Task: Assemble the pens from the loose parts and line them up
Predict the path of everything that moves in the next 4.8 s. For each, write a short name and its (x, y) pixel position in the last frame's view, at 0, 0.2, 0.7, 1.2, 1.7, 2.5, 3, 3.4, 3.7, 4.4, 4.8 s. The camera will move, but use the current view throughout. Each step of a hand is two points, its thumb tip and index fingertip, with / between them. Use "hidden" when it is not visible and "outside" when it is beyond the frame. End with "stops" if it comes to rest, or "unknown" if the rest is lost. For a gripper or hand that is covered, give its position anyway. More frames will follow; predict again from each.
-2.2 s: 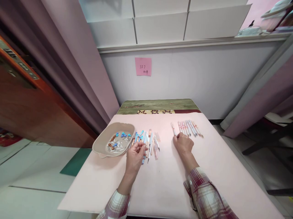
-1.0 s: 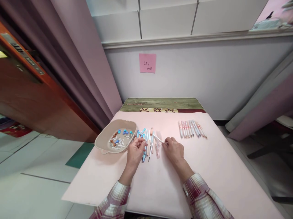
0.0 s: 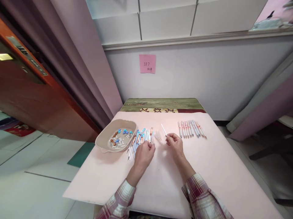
white pen refill: (164, 131) (158, 137) (155, 140) (153, 141) (145, 137) (145, 139) (149, 139) (151, 140) hidden hidden hidden
pale pink pen barrel with clip: hidden (143, 141) (143, 138) (143, 140) (138, 139) (137, 140) (139, 141) (141, 141) (142, 139) stops
translucent pink pen grip: (159, 136) (159, 136) (159, 136) (159, 136) (157, 139) (163, 134) (163, 138) (160, 139) (155, 141) (156, 142) (153, 142)
left hand: (155, 145)/(153, 150) (150, 137)/(149, 140) (148, 137)/(147, 138) (148, 140)/(148, 140) (141, 139)/(142, 138) (141, 140)/(142, 139) (145, 139)/(144, 139) (147, 139)/(146, 140) stops
right hand: (167, 137)/(167, 137) (166, 140)/(165, 141) (165, 142)/(164, 144) (167, 138)/(163, 136) (160, 143)/(162, 144) (164, 136)/(165, 137) (167, 138)/(165, 137) (163, 140)/(162, 138) (158, 143)/(159, 140) (156, 144)/(158, 142) (157, 142)/(157, 146)

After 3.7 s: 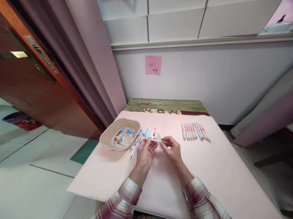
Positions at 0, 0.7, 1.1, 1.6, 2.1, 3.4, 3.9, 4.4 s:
pale pink pen barrel with clip: (146, 139) (147, 138) (146, 138) (146, 137) (147, 137) (154, 134) (181, 127) (180, 127)
translucent pink pen grip: (158, 141) (159, 143) (157, 142) (159, 143) (157, 143) (160, 141) (182, 135) (182, 135)
right hand: (161, 143)/(163, 141) (160, 144)/(161, 142) (161, 143)/(160, 147) (159, 145)/(160, 143) (160, 144)/(159, 146) (164, 142)/(163, 142) (184, 136)/(184, 137) (178, 134)/(178, 136)

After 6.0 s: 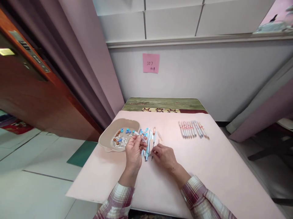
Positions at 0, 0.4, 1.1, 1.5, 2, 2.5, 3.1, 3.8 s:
white pen barrel with clip: (138, 134) (133, 134) (131, 120) (135, 116) (137, 118) (136, 118) (140, 122) (142, 126)
white pen refill: (153, 149) (153, 150) (154, 151) (158, 149) (154, 150) (158, 150) (158, 144) (155, 135)
left hand: (142, 135)/(140, 138) (137, 134)/(135, 136) (135, 121)/(133, 123) (138, 117)/(136, 120) (141, 119)/(138, 120) (141, 120)/(138, 121) (144, 124)/(142, 124) (147, 125)/(147, 127)
right hand: (155, 152)/(154, 153) (155, 152)/(154, 152) (158, 150)/(157, 150) (158, 151)/(160, 154) (158, 147)/(160, 148) (153, 157)/(157, 148) (161, 149)/(161, 151) (159, 141)/(159, 141)

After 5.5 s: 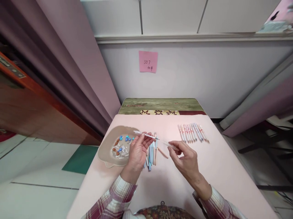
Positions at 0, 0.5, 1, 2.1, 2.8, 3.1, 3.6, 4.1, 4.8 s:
white pen barrel with clip: (139, 133) (144, 138) hidden hidden hidden hidden hidden hidden (187, 129)
translucent pale pen grip: (166, 144) (168, 145) (167, 147) (167, 148) (164, 147) (162, 147) (165, 150) (168, 151) (170, 147)
left hand: (145, 134)/(145, 133) (148, 134)/(147, 134) (154, 137)/(153, 137) (157, 138)/(155, 138) (155, 139)/(154, 138) (155, 140)/(154, 140) (156, 141)/(154, 140) (158, 142)/(155, 141) (161, 143)/(158, 142)
right hand: (171, 148)/(170, 145) (171, 147)/(169, 145) (168, 148)/(168, 147) (168, 148)/(169, 148) (164, 150)/(166, 145) (165, 149)/(164, 150) (163, 152)/(166, 149) (166, 149)/(165, 157) (162, 153)/(163, 155)

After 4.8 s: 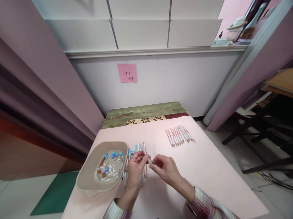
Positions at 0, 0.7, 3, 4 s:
white pen barrel with clip: (144, 151) (167, 134) (167, 137) (167, 137)
translucent pale pen grip: (150, 162) (170, 141) (171, 146) (171, 146)
rose-gold pen top: hidden hidden (136, 161) (154, 152)
left hand: (149, 155)/(146, 154) (151, 182)/(151, 183) unknown
right hand: (151, 165)/(153, 167) (171, 142)/(173, 143) (135, 168)/(139, 163) (154, 154)/(154, 152)

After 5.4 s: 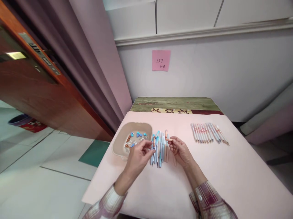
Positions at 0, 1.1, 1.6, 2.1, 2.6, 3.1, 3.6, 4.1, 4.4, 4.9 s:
small white plastic pen insert: hidden hidden hidden hidden (158, 133) (167, 133) (170, 136) (168, 136) (168, 137) hidden
left hand: (155, 150)/(154, 146) (122, 138)/(123, 139) (131, 142)/(130, 144) (131, 142)/(133, 142) (159, 135)/(157, 133) (168, 132)/(165, 131) (173, 139)/(169, 134) (170, 136)/(166, 136) (171, 138)/(167, 137) (160, 138)/(158, 137)
right hand: (172, 141)/(171, 139) (175, 141)/(174, 139) (176, 140)/(174, 138) (176, 140)/(174, 138) (172, 142)/(172, 141) (173, 142)/(173, 142) (173, 140)/(171, 140) (178, 137)/(171, 139) (173, 142)/(170, 140) (170, 144)/(169, 142)

